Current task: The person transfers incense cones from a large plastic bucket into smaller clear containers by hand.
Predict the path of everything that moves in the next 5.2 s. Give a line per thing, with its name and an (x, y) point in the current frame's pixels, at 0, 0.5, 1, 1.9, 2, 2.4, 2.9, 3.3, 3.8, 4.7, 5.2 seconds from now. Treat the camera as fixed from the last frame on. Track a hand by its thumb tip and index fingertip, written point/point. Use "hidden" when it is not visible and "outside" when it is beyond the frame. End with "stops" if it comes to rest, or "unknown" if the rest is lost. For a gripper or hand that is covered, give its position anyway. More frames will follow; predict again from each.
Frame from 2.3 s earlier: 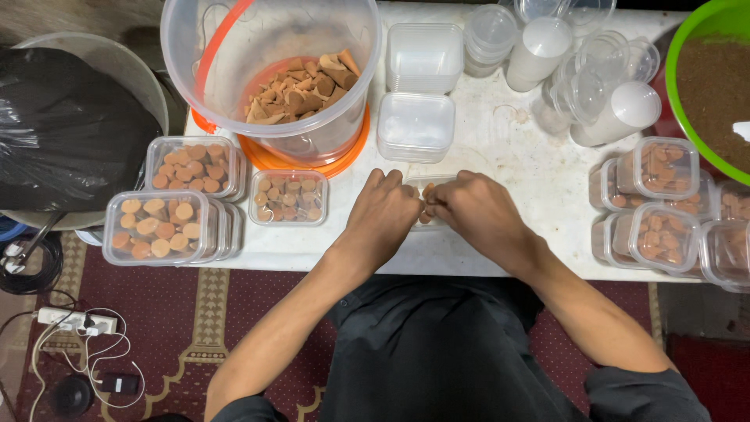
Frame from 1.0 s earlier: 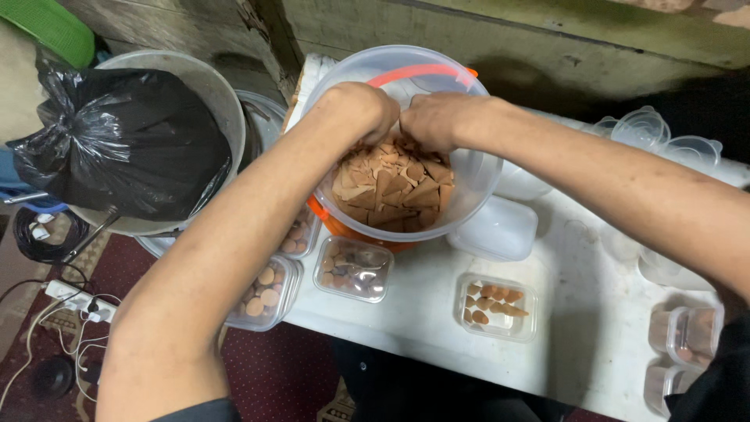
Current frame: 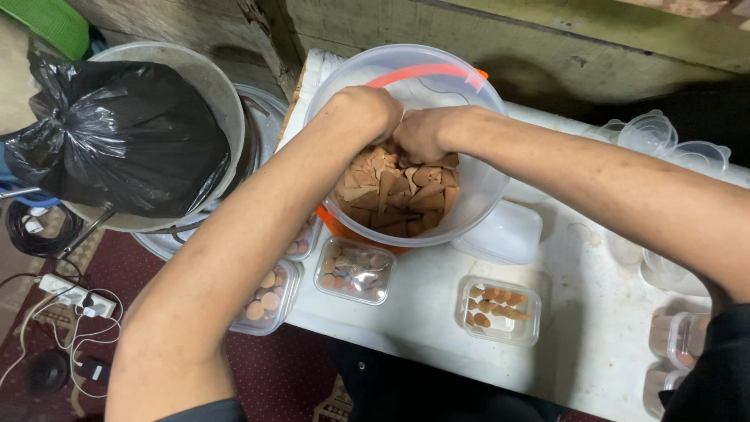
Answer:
tan incense cone: hidden (436, 144) (470, 161) (474, 159) (483, 167) (580, 270) (552, 347) (527, 334) stops
orange-brown incense cone: hidden hidden hidden hidden hidden (499, 238) (529, 332) hidden hidden hidden hidden
left hand: (359, 143)/(368, 128) (373, 144)/(380, 145) (382, 151)/(387, 143) (392, 154)/(394, 150) (397, 147)/(398, 139) (506, 245)/(503, 233) (521, 333)/(523, 328) (502, 320)/(509, 322) (499, 318)/(503, 322) (503, 322)/(504, 326) (496, 306)/(502, 298)
right hand: (413, 157)/(416, 153) (448, 147)/(439, 150) (464, 164)/(482, 168) (469, 166)/(474, 163) (477, 166)/(473, 163) (586, 270)/(585, 252) (558, 349)/(554, 342) (534, 334)/(531, 331) (527, 332)/(523, 327) (525, 331)/(525, 326) (551, 321)/(552, 316)

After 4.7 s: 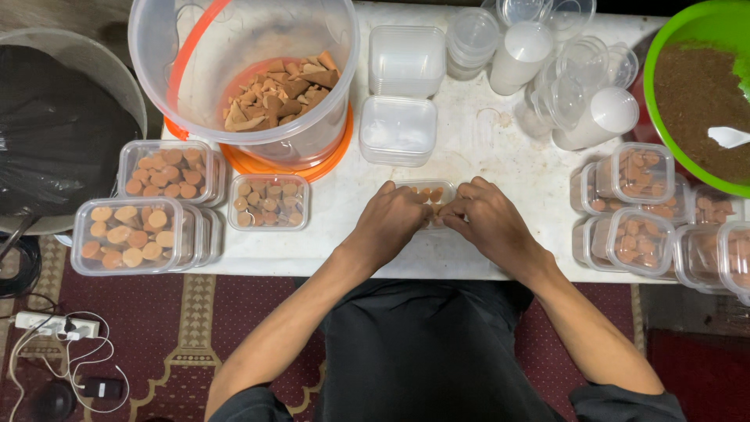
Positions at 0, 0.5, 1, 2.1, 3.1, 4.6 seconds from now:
left hand: (420, 217)/(422, 220) (396, 196)/(401, 187) (257, 118)/(271, 113) (217, 96)/(225, 84) (250, 86)/(246, 75) (264, 52)/(276, 55)
right hand: (443, 220)/(444, 216) (450, 196)/(452, 193) (403, 121)/(410, 116) (290, 73)/(300, 68) (341, 81)/(344, 71) (301, 60)/(284, 63)

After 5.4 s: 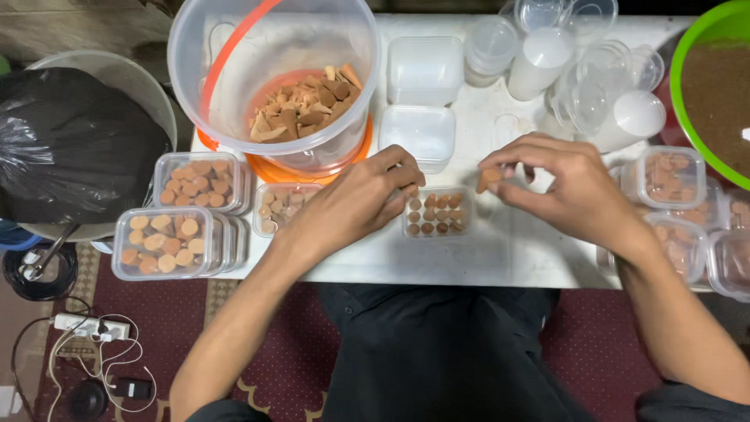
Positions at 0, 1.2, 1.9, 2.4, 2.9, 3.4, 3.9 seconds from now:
orange-brown incense cone: (487, 179) (427, 204) (431, 206) hidden hidden hidden hidden
left hand: (408, 192)/(415, 191) (405, 204)/(410, 193) (401, 211)/(414, 195) (397, 197)/(412, 189) (319, 144)/(321, 135) (242, 53)/(264, 53) (242, 75)/(253, 69)
right hand: (490, 186)/(480, 165) (427, 210)/(430, 197) (428, 214)/(439, 207) (439, 201)/(439, 189) (429, 107)/(432, 97) (317, 50)/(309, 49) (317, 89)/(319, 85)

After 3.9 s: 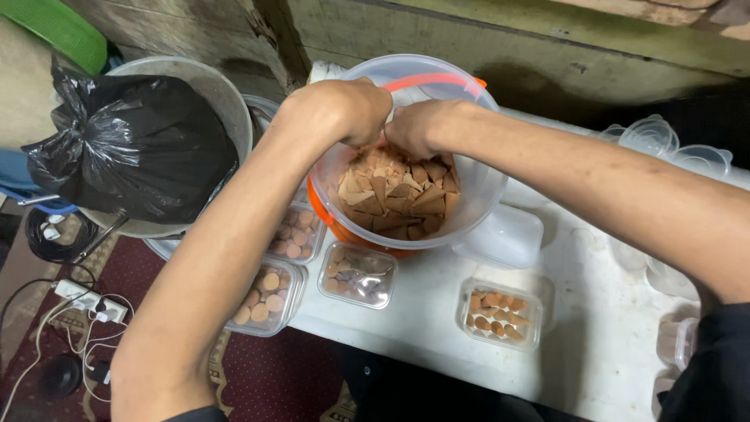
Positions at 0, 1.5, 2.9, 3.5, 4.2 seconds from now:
left hand: (359, 143)/(366, 136) (353, 168)/(343, 155) (360, 186)/(364, 172) (369, 130)/(372, 126) (339, 124)/(343, 116)
right hand: (415, 163)/(415, 158) (399, 150)/(407, 154) (427, 143)/(433, 153) (417, 156)/(412, 155) (377, 192)/(368, 184)

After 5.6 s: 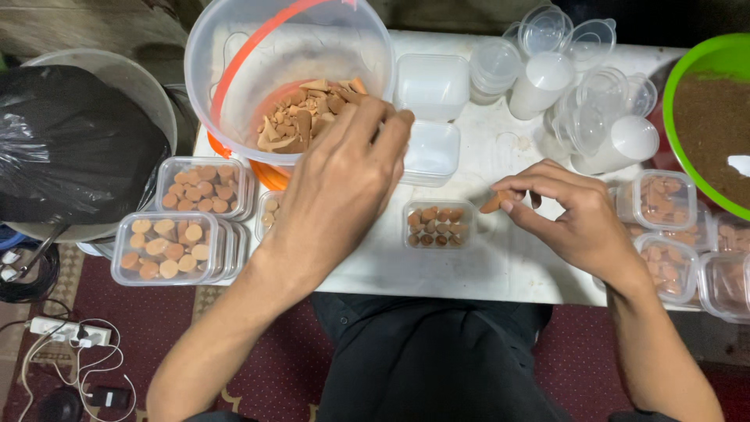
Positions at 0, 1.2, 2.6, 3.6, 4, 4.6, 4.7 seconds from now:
large clear plastic bucket with orange handle: (293, 84) (293, 84) (293, 84) (293, 84) (293, 84) (308, 83) (310, 83)
brown incense cone: (493, 203) (454, 215) (454, 218) hidden hidden hidden hidden
left hand: (381, 147)/(399, 127) (434, 220)/(443, 210) (437, 227)/(439, 215) (311, 147)/(308, 138) (234, 53)/(254, 41) (253, 55)/(264, 54) (260, 56)/(268, 52)
right hand: (498, 203)/(490, 189) (457, 222)/(458, 210) (457, 225)/(460, 219) (413, 131)/(428, 125) (315, 87)/(308, 88) (315, 168)/(277, 127) (312, 144)/(280, 109)

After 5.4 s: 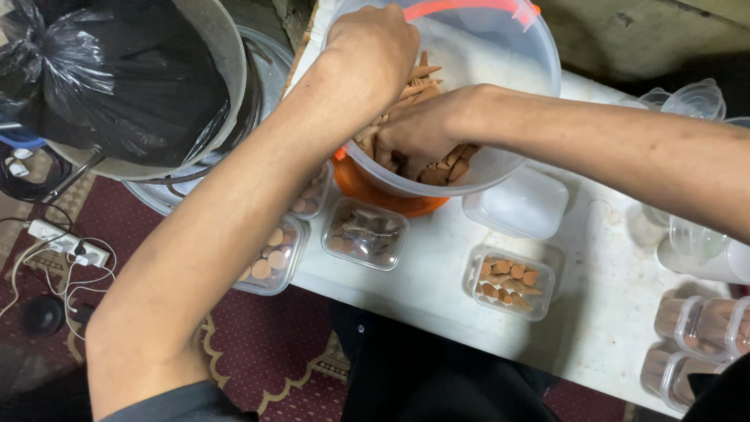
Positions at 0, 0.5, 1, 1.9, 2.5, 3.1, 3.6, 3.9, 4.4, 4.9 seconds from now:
large clear plastic bucket with orange handle: (436, 91) (443, 100) (435, 104) (425, 107) stops
orange-brown incense cone: hidden hidden hidden hidden hidden hidden (549, 142) (571, 285) (506, 283) hidden
light tan incense cone: hidden hidden hidden hidden hidden hidden hidden (638, 281) (535, 298) (521, 296)
left hand: (379, 75)/(390, 60) (390, 88)/(401, 62) (387, 98)/(396, 87) (402, 180)/(387, 184) (403, 184)/(398, 193) (419, 201)/(427, 194) (510, 161)/(546, 145) (563, 293)/(593, 280) (488, 291)/(508, 284) (485, 289)/(498, 279)
right hand: (412, 174)/(399, 182) (420, 183)/(430, 180) (446, 143)/(459, 124) (478, 112)/(474, 115) (477, 108)/(475, 108) (483, 104)/(479, 105) unknown

